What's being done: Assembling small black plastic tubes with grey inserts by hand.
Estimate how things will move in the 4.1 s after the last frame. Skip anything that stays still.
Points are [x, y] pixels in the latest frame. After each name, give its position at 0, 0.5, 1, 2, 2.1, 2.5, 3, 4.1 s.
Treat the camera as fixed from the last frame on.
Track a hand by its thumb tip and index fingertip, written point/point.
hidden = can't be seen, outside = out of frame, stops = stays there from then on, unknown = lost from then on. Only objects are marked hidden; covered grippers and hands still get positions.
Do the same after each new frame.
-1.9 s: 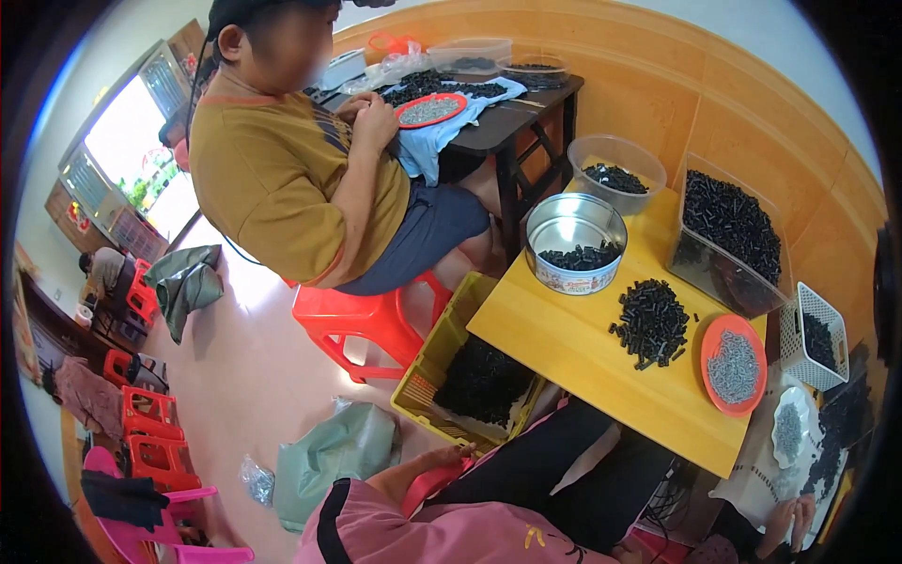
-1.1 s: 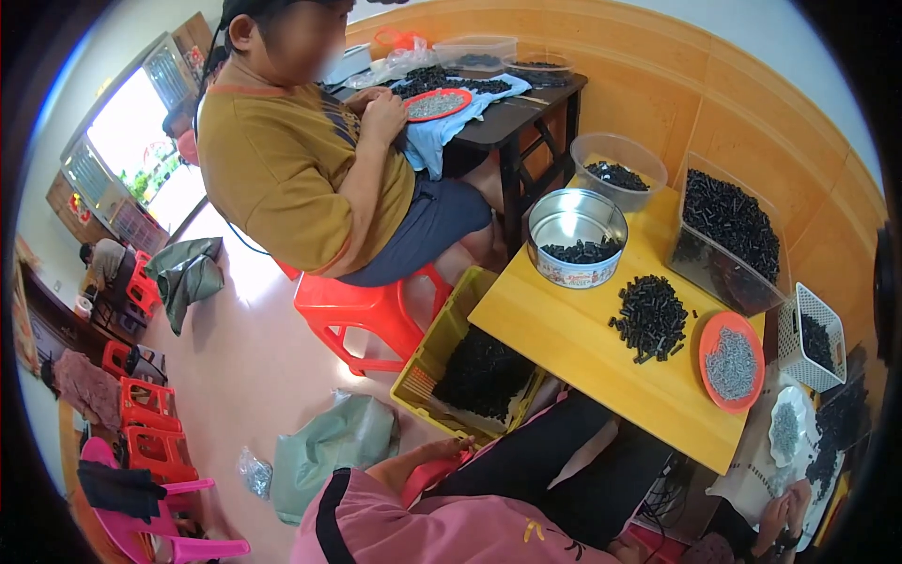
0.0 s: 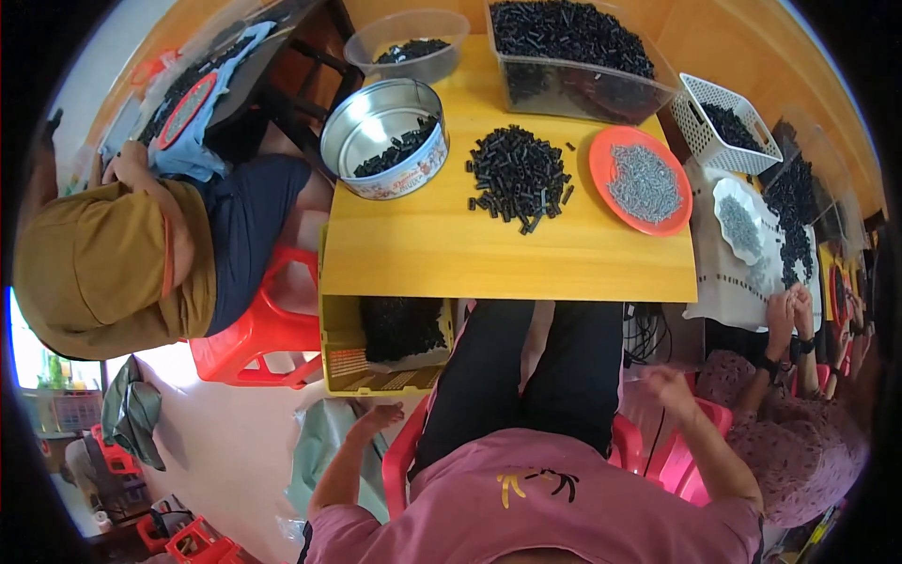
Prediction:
left hand: [397, 419]/[405, 419] [332, 303]/[356, 294] [318, 275]/[338, 261] [321, 280]/[331, 266] [320, 279]/[331, 265] [319, 264]/[342, 248] [310, 263]/[331, 246] [335, 259]/[353, 250]
right hand: [644, 379]/[640, 373] [712, 258]/[708, 253] [687, 242]/[683, 242] [685, 244]/[681, 247] [684, 245]/[681, 248] [680, 236]/[681, 240] [681, 234]/[679, 245] [684, 218]/[686, 222]

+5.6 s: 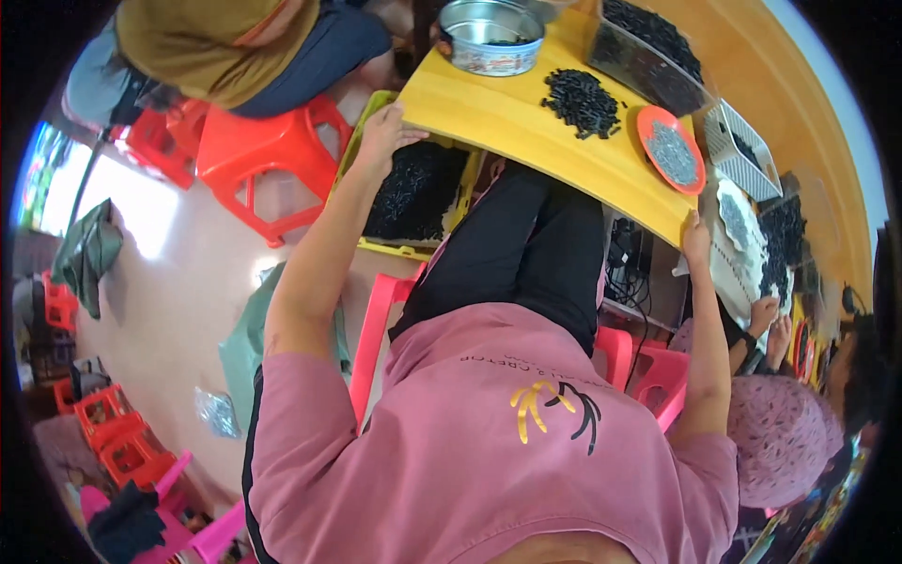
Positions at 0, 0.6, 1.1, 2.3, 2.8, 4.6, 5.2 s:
left hand: [400, 102]/[415, 108] [387, 109]/[403, 118] [383, 108]/[397, 118] [377, 116]/[392, 127] [326, 171]/[344, 175] [344, 351]/[344, 343] [370, 242]/[376, 241]
right hand: [694, 209]/[691, 217] [691, 216]/[686, 225] [690, 218]/[685, 227] [691, 226]/[687, 233] [692, 224]/[689, 228] [717, 231]/[715, 246] [710, 221]/[706, 236]

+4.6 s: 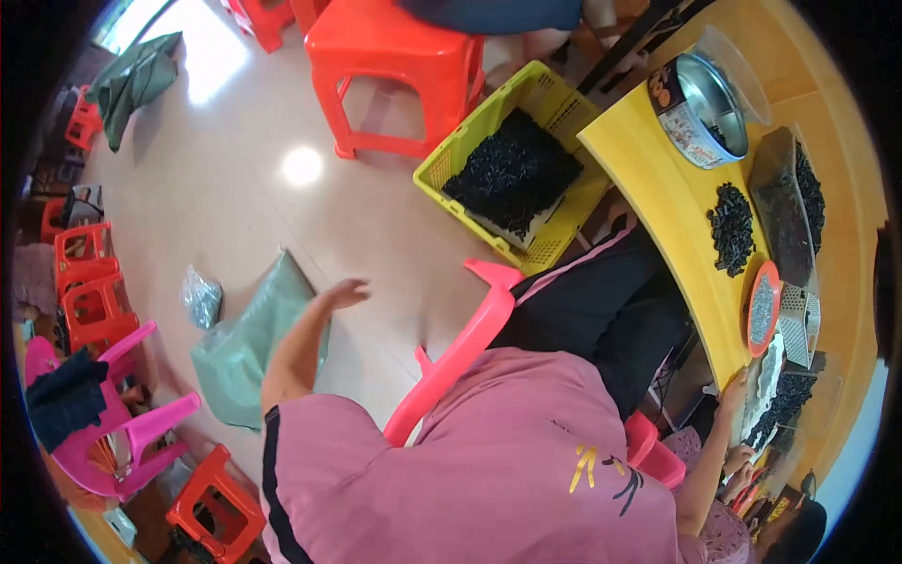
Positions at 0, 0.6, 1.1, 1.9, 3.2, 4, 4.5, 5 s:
left hand: [372, 296]/[373, 285] [464, 212]/[468, 212] [517, 240]/[517, 249] [510, 233]/[508, 241] [520, 239]/[527, 249] [508, 233]/[505, 247] [506, 239]/[516, 248] [509, 232]/[516, 240]
right hand: [748, 374]/[736, 381] [749, 364]/[737, 370] [748, 367]/[734, 374] [748, 365]/[734, 368] [747, 362]/[740, 359] [745, 356]/[729, 361] stops

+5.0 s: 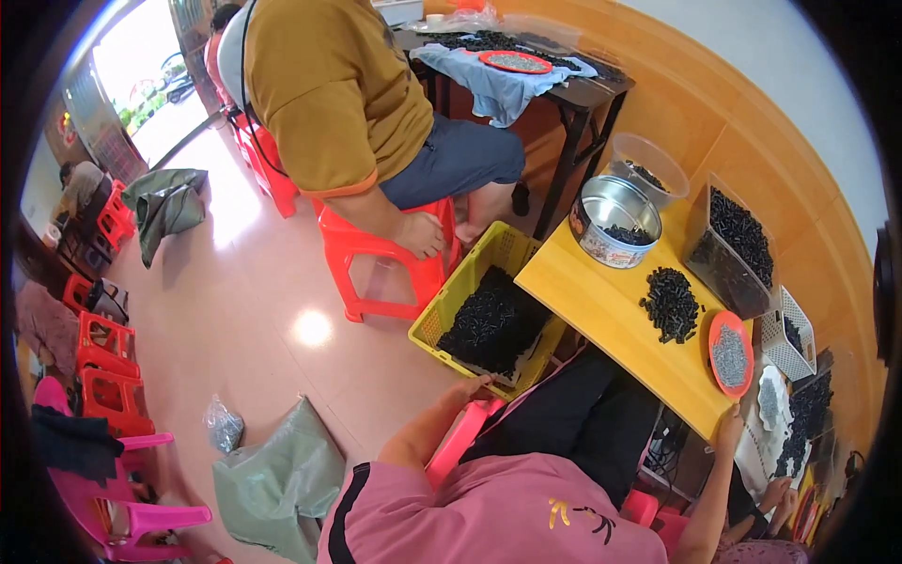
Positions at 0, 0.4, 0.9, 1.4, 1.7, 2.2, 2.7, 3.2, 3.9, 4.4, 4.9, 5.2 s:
left hand: [493, 375]/[501, 380] [491, 376]/[498, 380] [494, 375]/[499, 380] [490, 377]/[497, 383] [489, 376]/[497, 380] [493, 372]/[496, 382] [459, 362]/[462, 369] [459, 359]/[461, 362] [448, 365]/[451, 369] [457, 372]/[457, 375] [462, 375]/[459, 368] [456, 374]/[451, 361]

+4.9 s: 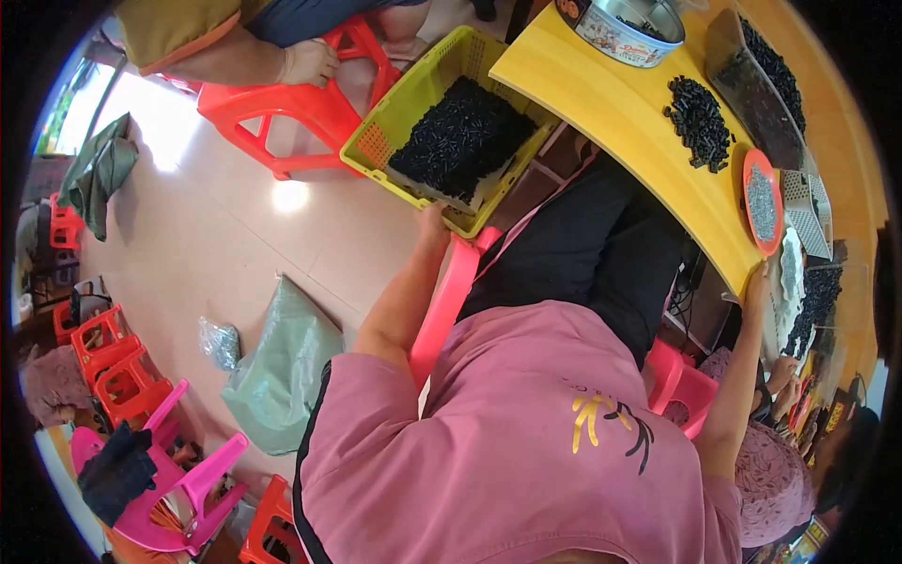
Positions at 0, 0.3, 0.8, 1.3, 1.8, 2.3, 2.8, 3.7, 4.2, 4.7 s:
left hand: [451, 199]/[446, 192] [443, 199]/[436, 185] [438, 195]/[430, 183] [433, 203]/[415, 179] [443, 208]/[425, 188] [443, 213]/[428, 194] [435, 204]/[425, 187] [397, 250]/[389, 238] [384, 262]/[385, 262] [418, 258]/[426, 243]
right hand: [764, 262]/[756, 275] [764, 261]/[757, 273] [768, 264]/[758, 274] [765, 263]/[755, 276] [765, 266]/[755, 277] [763, 263]/[753, 275] [764, 267]/[751, 277] [761, 262]/[750, 274] [755, 261]/[748, 263] [756, 256]/[759, 250]

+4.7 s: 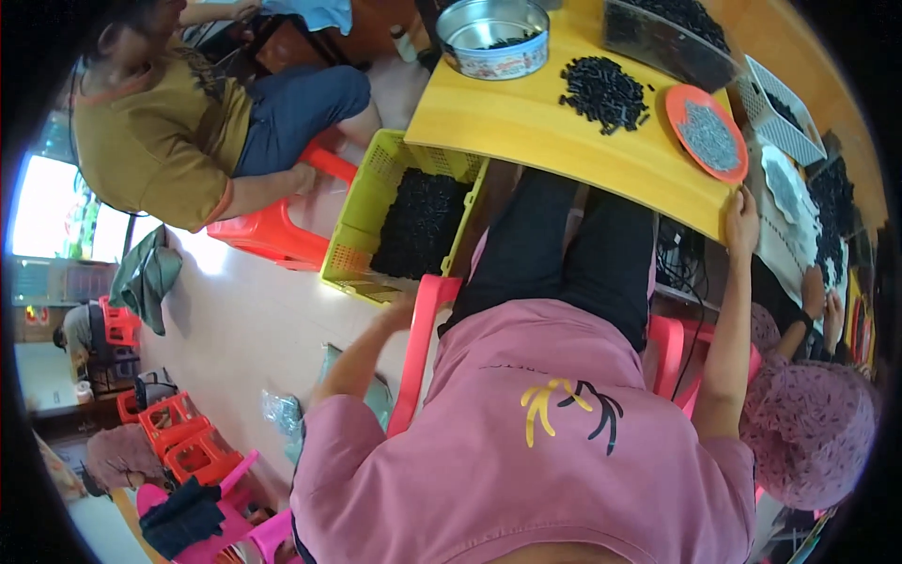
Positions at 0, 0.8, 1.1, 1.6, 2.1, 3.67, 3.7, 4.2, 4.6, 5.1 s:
yellow plastic crate of black tubes: [409, 221] [418, 231] [405, 243] [398, 271] [396, 270] [390, 277] stops
left hand: [442, 301]/[448, 288] [438, 325]/[442, 300] [434, 345]/[438, 320] [437, 371]/[437, 346] [447, 354]/[441, 333] [422, 366]/[424, 343] stops

